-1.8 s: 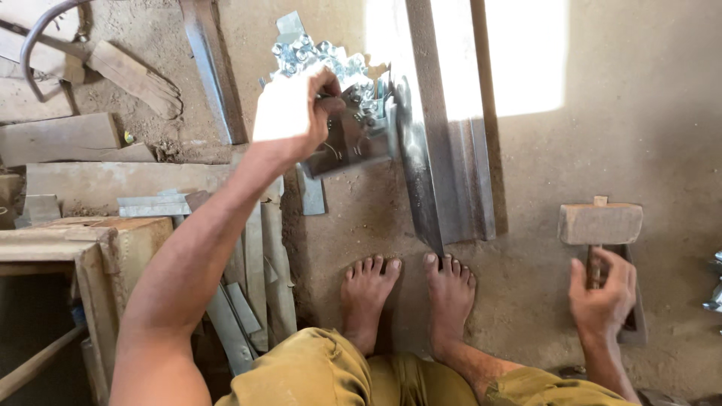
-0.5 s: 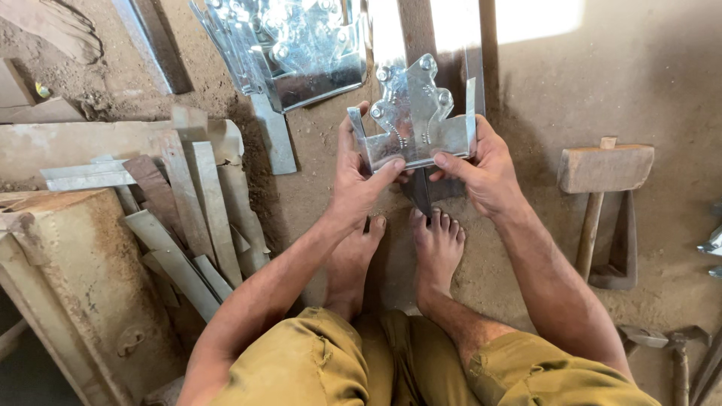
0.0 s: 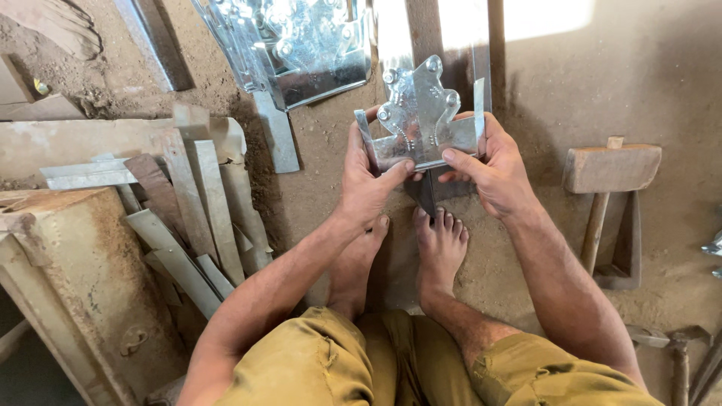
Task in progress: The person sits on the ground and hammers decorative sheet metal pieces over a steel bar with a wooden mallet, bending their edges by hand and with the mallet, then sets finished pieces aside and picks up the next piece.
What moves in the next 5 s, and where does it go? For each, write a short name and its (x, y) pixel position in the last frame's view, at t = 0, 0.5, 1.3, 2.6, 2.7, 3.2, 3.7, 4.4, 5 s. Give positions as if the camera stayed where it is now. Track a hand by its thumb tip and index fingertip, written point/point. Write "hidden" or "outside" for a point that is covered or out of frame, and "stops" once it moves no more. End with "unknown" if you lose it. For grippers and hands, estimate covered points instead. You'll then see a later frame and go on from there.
wooden mallet: (611, 171) (611, 171) (611, 171) (611, 171) (611, 171) (615, 163) (564, 163) (520, 109) (530, 82)
left hand: (410, 162)/(382, 110) (413, 159)/(393, 116) (401, 147)/(359, 101) (418, 86)/(409, 59) (411, 111)/(386, 57) (436, 165)/(413, 65) (431, 168)/(414, 65) stops
right hand: (448, 154)/(454, 126) (452, 152)/(457, 122) (409, 90)/(421, 57) (492, 91)/(523, 49) (547, 140)/(611, 109) (587, 222)/(612, 214) (507, 217)/(499, 224) (520, 202)/(507, 216) (518, 185)/(511, 200)

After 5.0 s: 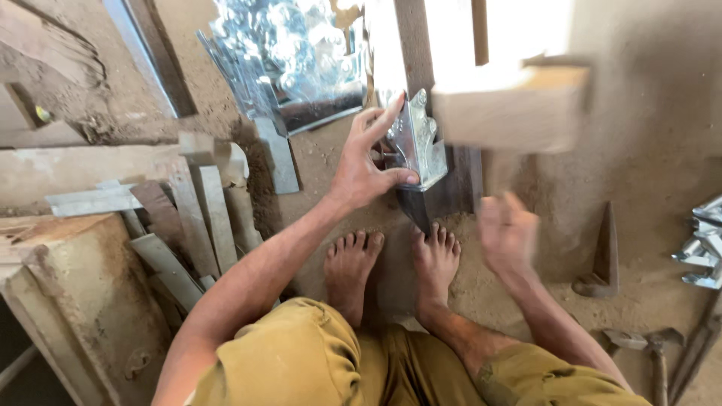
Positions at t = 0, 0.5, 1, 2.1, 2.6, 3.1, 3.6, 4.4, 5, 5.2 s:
wooden mallet: (510, 111) (604, 120) (584, 170) (549, 141) (601, 240) (617, 203) (536, 212) (548, 230) stops
embossed sheet metal corner piece: (417, 143) (419, 139) (423, 159) (419, 145) (420, 147) (421, 145) (418, 144) (637, 89) (624, 121) (624, 121)
embossed sheet metal corner piece: hidden hidden hidden hidden hidden hidden hidden hidden (387, 153) (416, 148)
left hand: (419, 189)/(400, 97) (438, 168)/(382, 90) (406, 160)/(479, 156) (428, 188)/(404, 104) (427, 188)/(403, 107) (430, 190)/(406, 102) (405, 177)/(388, 105) (308, 101)/(302, 42) (375, 124)/(356, 96) (400, 121)/(395, 84)
right hand: (502, 205)/(496, 217) (529, 206)/(510, 227) (530, 244)/(514, 260) (513, 234)/(504, 241) (422, 237)/(419, 222) (425, 238)/(423, 222) (520, 281)/(523, 286) (579, 91)/(661, 40) (477, 176)/(479, 129) (435, 166)/(434, 133)

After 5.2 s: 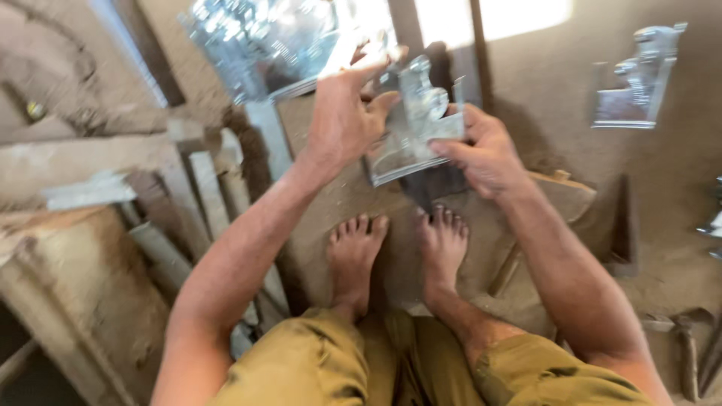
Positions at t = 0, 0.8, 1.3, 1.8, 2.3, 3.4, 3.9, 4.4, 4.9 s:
wooden mallet: (561, 198) (561, 198) (561, 198) (561, 198) (561, 198) (547, 199) (606, 163) (545, 89) (558, 118)
left hand: (394, 97)/(387, 57) (402, 159)/(376, 113) (409, 151)/(387, 116) (393, 120)/(344, 74) (437, 85)/(396, 37) (430, 157)/(394, 60) (423, 162)/(398, 68) stops
right hand: (435, 144)/(433, 110) (439, 150)/(440, 100) (422, 95)/(454, 40) (400, 91)/(412, 57) (416, 80)/(415, 49) (508, 250)/(545, 244) (531, 238)/(511, 231) (516, 202)/(506, 214) (515, 195)/(516, 205)

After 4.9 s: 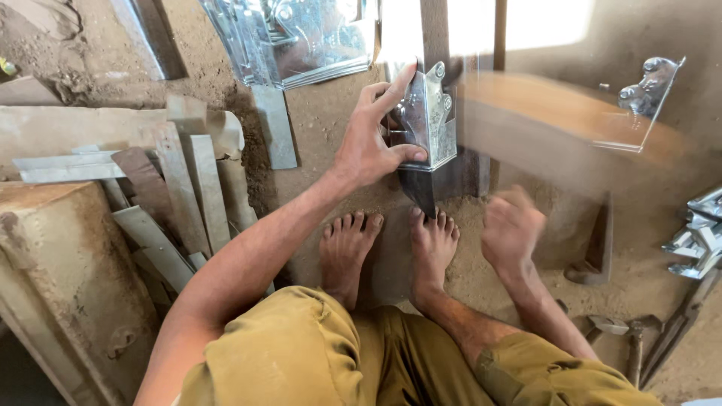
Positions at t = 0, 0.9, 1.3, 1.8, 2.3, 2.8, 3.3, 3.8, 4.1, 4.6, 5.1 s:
wooden mallet: (564, 135) (632, 127) (591, 169) (483, 128) (645, 240) (564, 148) (552, 216) (525, 227) stops
embossed sheet metal corner piece: (425, 120) (430, 119) (432, 120) (424, 126) (425, 126) (427, 123) (427, 122) (419, 119) (419, 119) (424, 117) (643, 212)
pointed iron stake anvil: (597, 246) (597, 246) (597, 246) (597, 246) (597, 246) (597, 246) (597, 246) (630, 253) (614, 319) stops
left hand: (427, 163)/(412, 65) (446, 136)/(398, 61) (426, 139)/(490, 118) (434, 161)/(415, 74) (430, 160)/(413, 77) (432, 158)/(416, 75) (437, 156)/(415, 67) (377, 151)/(360, 119) (386, 166)/(384, 153) (388, 222)/(388, 210) (307, 61)/outside
right hand: (511, 203)/(509, 212) (545, 214)/(513, 225) (525, 238)/(503, 251) (498, 218)/(496, 226) (547, 264)/(524, 249) (450, 219)/(455, 214) (422, 223)/(422, 207) (419, 227)/(419, 217) (420, 218)/(423, 202) (437, 118)/(393, 114) (607, 203)/(666, 177)

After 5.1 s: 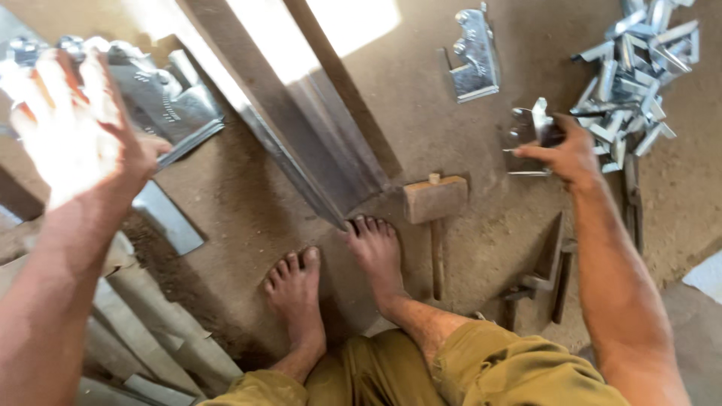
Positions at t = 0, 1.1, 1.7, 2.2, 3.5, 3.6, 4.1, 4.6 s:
embossed sheet metal corner piece: (535, 140) (507, 145) stops
embossed sheet metal corner piece: (158, 101) (303, 155) (296, 157) (298, 155) (285, 137) (283, 135) (285, 155) (290, 154)
left hand: (163, 144)/(75, 51) (259, 170)/(220, 140) (303, 199)/(252, 150) (303, 195)/(256, 147) (291, 124)/(224, 85) (287, 124)/(220, 73) (271, 133)/(241, 96) (322, 190)/(252, 113)
right hand: (502, 146)/(539, 101) (337, 168)/(335, 141) (336, 175)/(332, 135) (334, 169)/(332, 128) (270, 128)/(262, 77) (270, 133)/(263, 82) (377, 143)/(392, 111) (425, 239)/(433, 223)

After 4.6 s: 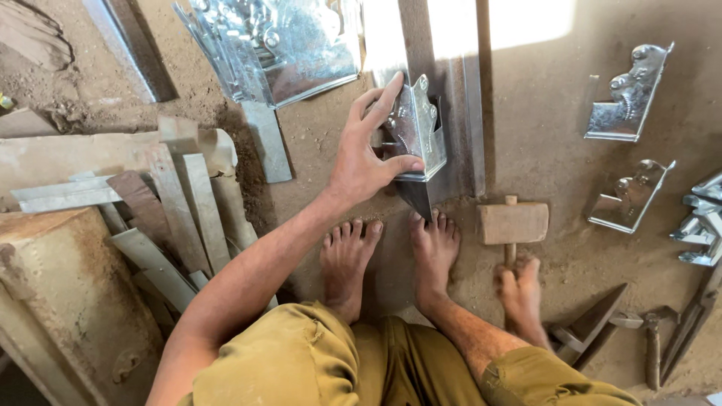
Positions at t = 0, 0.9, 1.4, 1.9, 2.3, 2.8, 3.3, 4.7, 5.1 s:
wooden mallet: (512, 224) (471, 145) (655, 212) (603, 84) (621, 152) (629, 207) (493, 130) (526, 230) (526, 230)
left hand: (428, 175)/(399, 79) (418, 174)/(396, 80) (418, 174)/(395, 78) (429, 164)/(390, 65) (428, 167)/(458, 157) (429, 172)/(401, 88) (424, 173)/(398, 97) (381, 126)/(346, 62) (285, 50)/outside
right hand: (483, 254)/(497, 242) (501, 229)/(495, 231) (528, 219)/(511, 222) (525, 189)/(506, 208) (544, 228)/(518, 237) (533, 243)/(516, 246) (458, 217)/(465, 219) (487, 227)/(493, 206) (440, 142)/(394, 142)

